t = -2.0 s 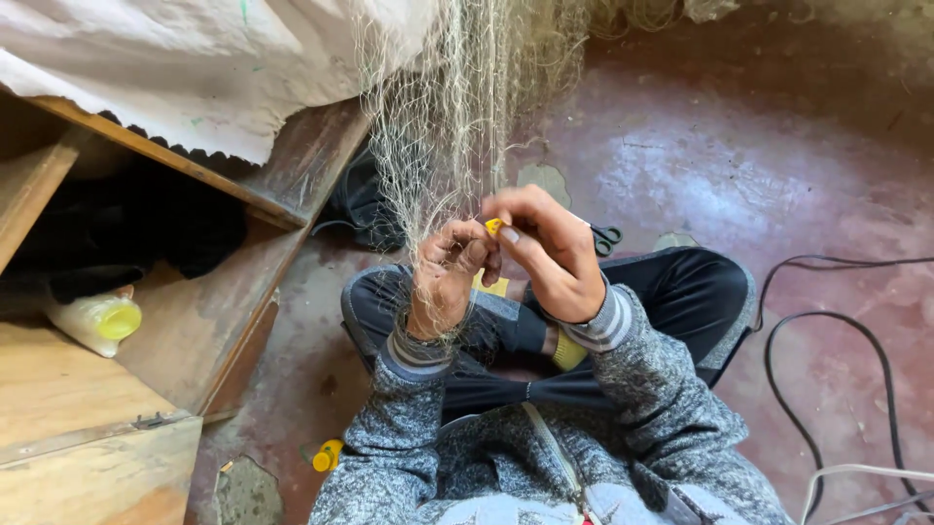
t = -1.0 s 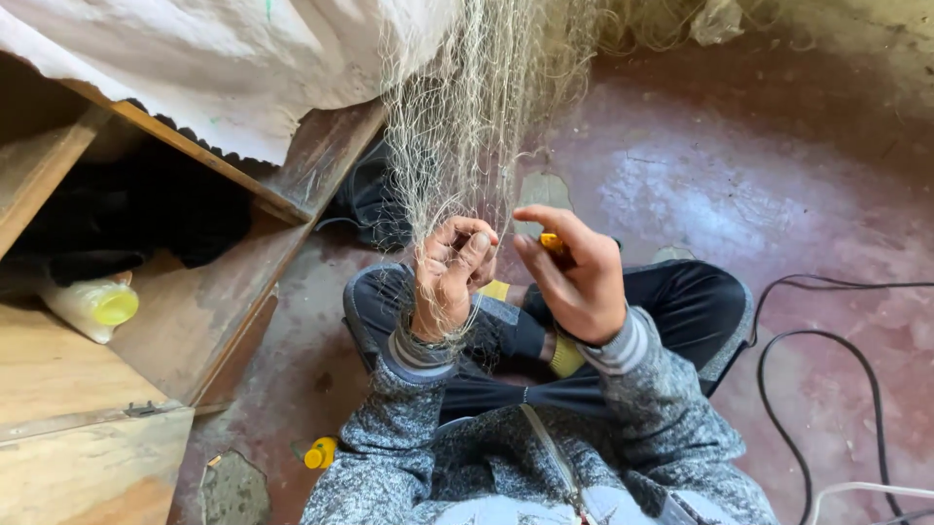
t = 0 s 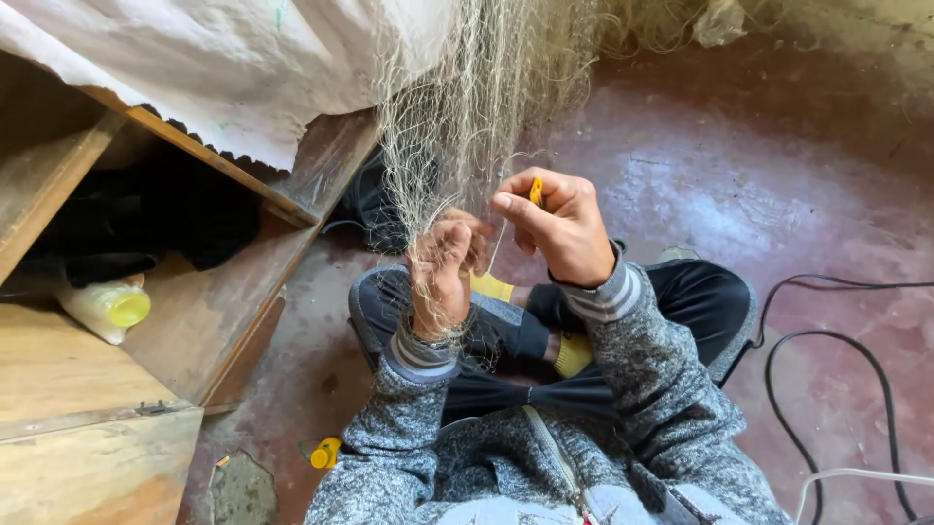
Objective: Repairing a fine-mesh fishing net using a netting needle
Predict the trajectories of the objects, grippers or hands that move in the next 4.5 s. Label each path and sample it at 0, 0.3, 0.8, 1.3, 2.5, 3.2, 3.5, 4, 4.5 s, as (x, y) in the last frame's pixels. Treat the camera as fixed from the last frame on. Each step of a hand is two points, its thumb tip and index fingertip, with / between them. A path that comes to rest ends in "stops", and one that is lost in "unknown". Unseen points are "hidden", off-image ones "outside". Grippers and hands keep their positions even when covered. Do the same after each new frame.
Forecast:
yellow netting needle: (536, 191) (533, 178) (533, 173) (531, 181) (540, 163) (546, 142) (548, 140) (545, 148) (541, 156)
fine-mesh fishing net: (461, 124) (465, 118) (465, 114) (461, 120) (455, 94) (460, 75) (461, 70) stops
left hand: (466, 225)/(491, 229) (454, 224)/(479, 212) (461, 217)/(478, 204) (450, 222)/(466, 210) (385, 217)/(414, 174) (457, 169)/(475, 159) (436, 161)/(451, 170) (440, 149)/(453, 124) (430, 132)/(456, 131)
right hand: (498, 198)/(498, 203) (501, 184)/(499, 190) (503, 174)/(498, 185) (496, 184)/(497, 192) (495, 171)/(496, 175) (507, 156)/(510, 160) (508, 154)/(511, 158) (505, 162)/(508, 165) (498, 170)/(501, 172)

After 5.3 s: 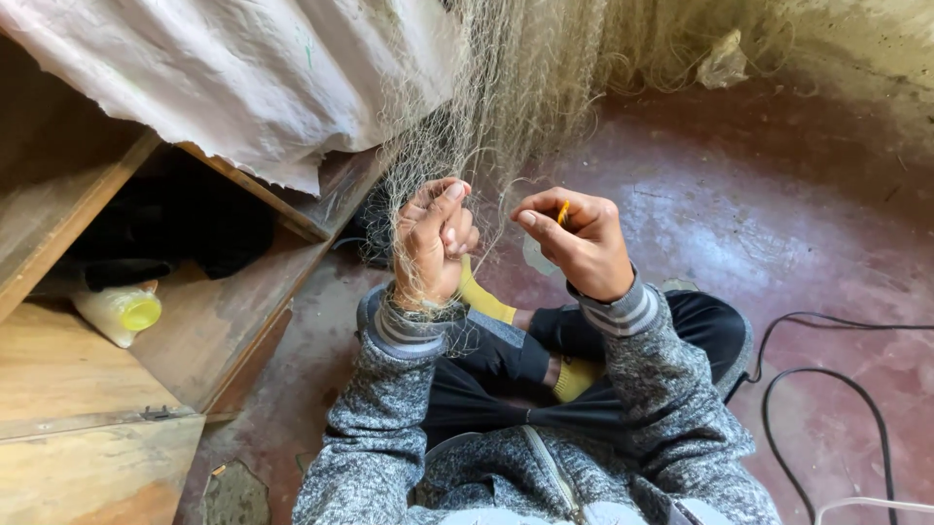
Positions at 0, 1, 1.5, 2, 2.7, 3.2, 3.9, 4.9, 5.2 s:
yellow netting needle: (563, 213) (558, 254) (574, 275) (548, 330) (539, 303) (500, 338) (516, 259) (468, 237) (439, 248)
fine-mesh fishing net: (479, 117) (473, 131) (473, 133) (481, 134) (459, 140) (454, 150) (450, 147) (434, 147) (440, 148)
left hand: (458, 187)/(468, 184) (462, 205)/(470, 203) (462, 205)/(467, 200) (470, 217)/(478, 214) (383, 227)/(445, 225) (413, 242)/(443, 244) (434, 270)/(440, 253) (424, 273)/(442, 255) (430, 275)/(447, 248)
right hand: (523, 214)/(520, 218) (524, 249)/(513, 251) (528, 261)/(521, 265) (512, 313)/(486, 313) (501, 306)/(490, 293) (482, 328)/(464, 325) (533, 265)/(497, 255) (452, 237)/(450, 220) (445, 236)/(436, 234)

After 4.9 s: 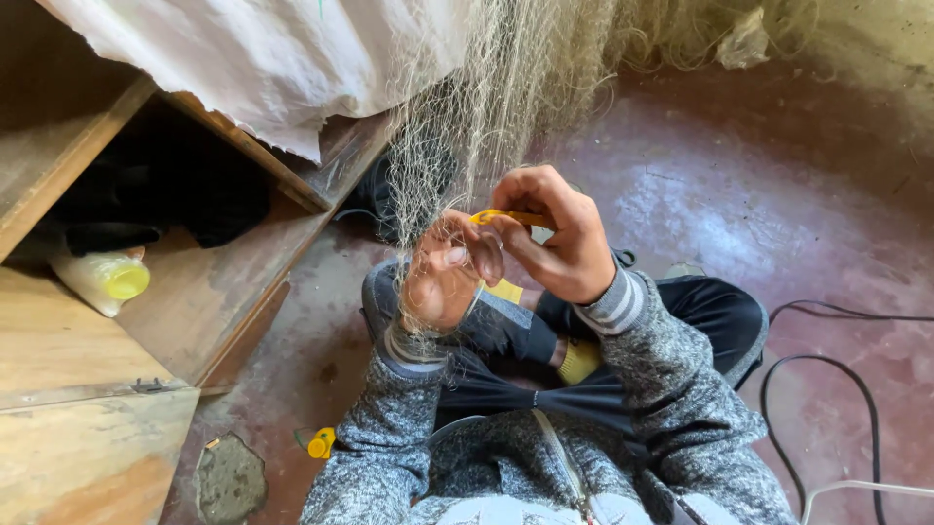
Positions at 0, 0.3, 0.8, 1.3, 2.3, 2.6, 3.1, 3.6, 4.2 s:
yellow netting needle: (514, 217) (484, 227) (496, 234) (498, 218) (496, 226) (530, 206) (632, 223) (557, 232) (561, 194)
right hand: (495, 217)/(496, 198) (491, 214)/(483, 212) (528, 227)/(494, 229) (513, 207)/(509, 213) (495, 234)/(477, 220) (541, 211)/(532, 199) (652, 209)/(634, 203) (536, 250)/(545, 228) (542, 200)/(532, 194)

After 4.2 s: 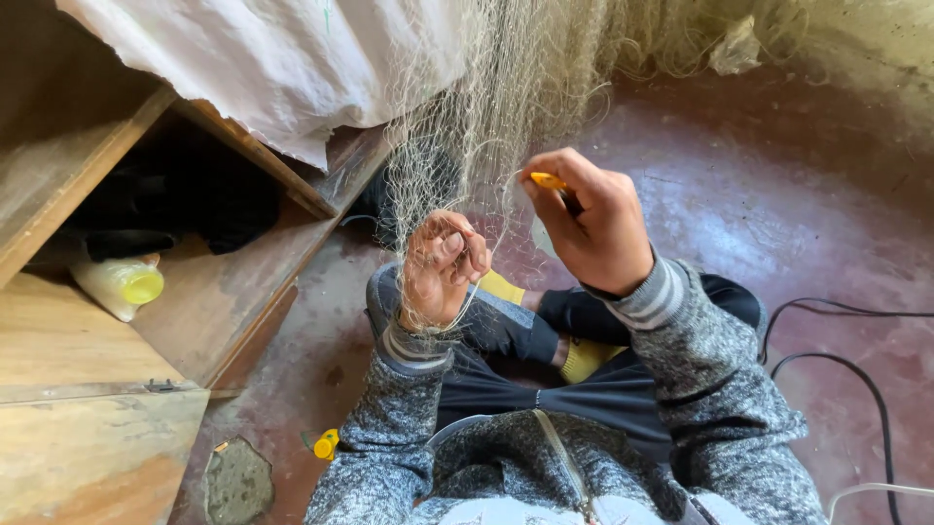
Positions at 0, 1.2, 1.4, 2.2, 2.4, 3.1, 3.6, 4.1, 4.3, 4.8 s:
yellow netting needle: (549, 181) (512, 300) (520, 298) (537, 309) (579, 284) (593, 361) (604, 424) stops
black-handled scissors: (609, 248) (609, 248) (609, 248) (609, 248) (609, 248) (609, 248) (600, 242) (600, 244) (597, 236) (574, 247)
fine-mesh fishing net: (476, 117) (487, 123) (498, 112) (509, 106) (506, 102) (472, 90) (465, 87) (458, 89) (451, 89) (454, 78)
left hand: (458, 238)/(467, 231) (475, 228)/(491, 225) (507, 208)/(505, 212) (508, 200)/(511, 212) (471, 208)/(501, 202) (371, 223)/(461, 204) (385, 209)/(453, 197) (395, 190)/(447, 188) (392, 189)/(444, 187) (400, 192)/(441, 189)
right hand: (530, 186)/(520, 179) (501, 304)/(490, 294) (517, 301)/(500, 290) (534, 297)/(515, 298) (570, 280)/(563, 254) (573, 397)/(550, 389) (612, 251)/(621, 241) (612, 254)/(617, 242) (611, 249)/(613, 245) (587, 263)/(577, 252)

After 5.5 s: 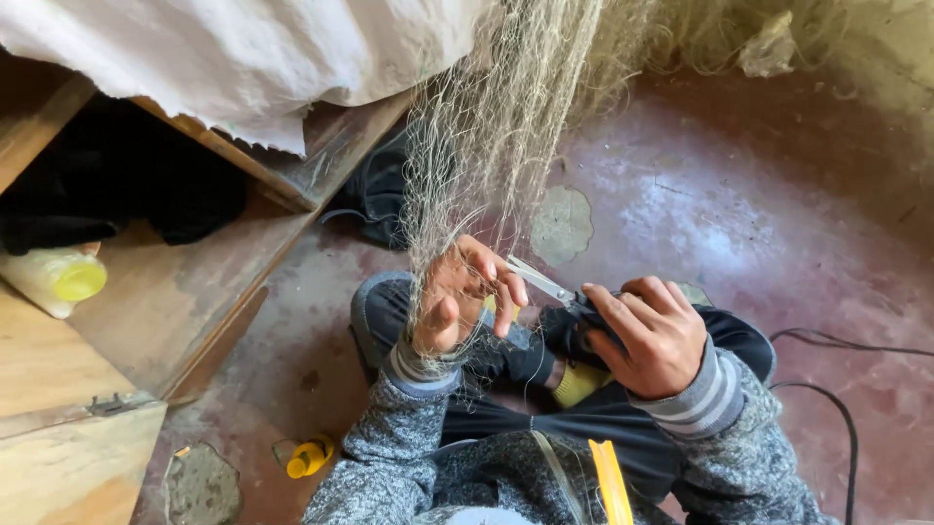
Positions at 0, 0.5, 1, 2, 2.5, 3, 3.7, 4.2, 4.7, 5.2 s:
yellow netting needle: (611, 483) (611, 483) (611, 483) (611, 483) (611, 483) (611, 483) (611, 483) (611, 483) (611, 483) (605, 501)
black-handled scissors: (566, 298) (563, 300) (559, 305) (583, 335) (574, 329) (583, 314) (591, 320) (653, 248) (585, 272) (628, 336)
fine-mesh fishing net: (490, 124) (499, 121) (507, 116) (515, 122) (535, 116) (536, 122) (539, 126) (539, 126) (525, 130) (509, 130)
left hand: (448, 309)/(487, 276) (439, 307)/(488, 278) (437, 304)/(491, 278) (437, 302)/(489, 280) (444, 290)/(492, 281) (443, 300)/(493, 288) (444, 308)/(495, 294) (409, 305)/(492, 278) (340, 325)/(445, 309) (332, 304)/(423, 325)
right hand: (591, 330)/(586, 289) (576, 327)/(575, 291) (567, 330)/(568, 300) (592, 354)/(594, 324) (595, 347)/(593, 314) (607, 332)/(607, 297) (619, 343)/(614, 303) (646, 281)/(660, 246) (589, 269)/(597, 254) outside

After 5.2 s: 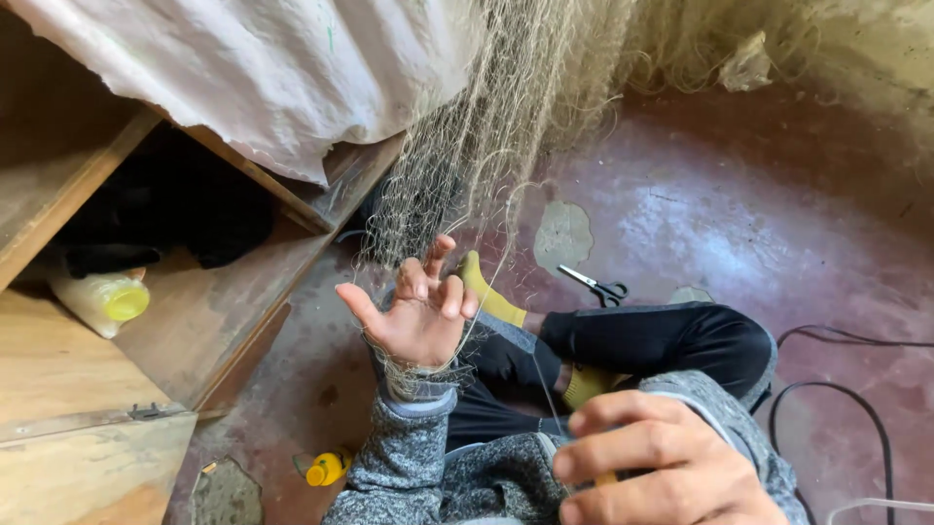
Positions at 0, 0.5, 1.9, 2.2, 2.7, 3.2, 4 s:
yellow netting needle: (606, 478) hidden (488, 266) (489, 266) (525, 296) (516, 214) (306, 329)
fine-mesh fishing net: (485, 128) (474, 139) (477, 143) (481, 142) (480, 143) (471, 143) (495, 131)
left hand: (341, 287)/(419, 298) (340, 287)/(409, 301) (351, 297)/(423, 310) (366, 304)/(441, 311) (357, 297)/(429, 311) (438, 299)/(447, 266) (452, 267)/(460, 252)
right hand: outside (531, 308)/(497, 312) (502, 275)/(488, 270) (490, 274)/(485, 246) (524, 327)/(527, 322) (534, 220)/(533, 188) (370, 307)/(290, 333)

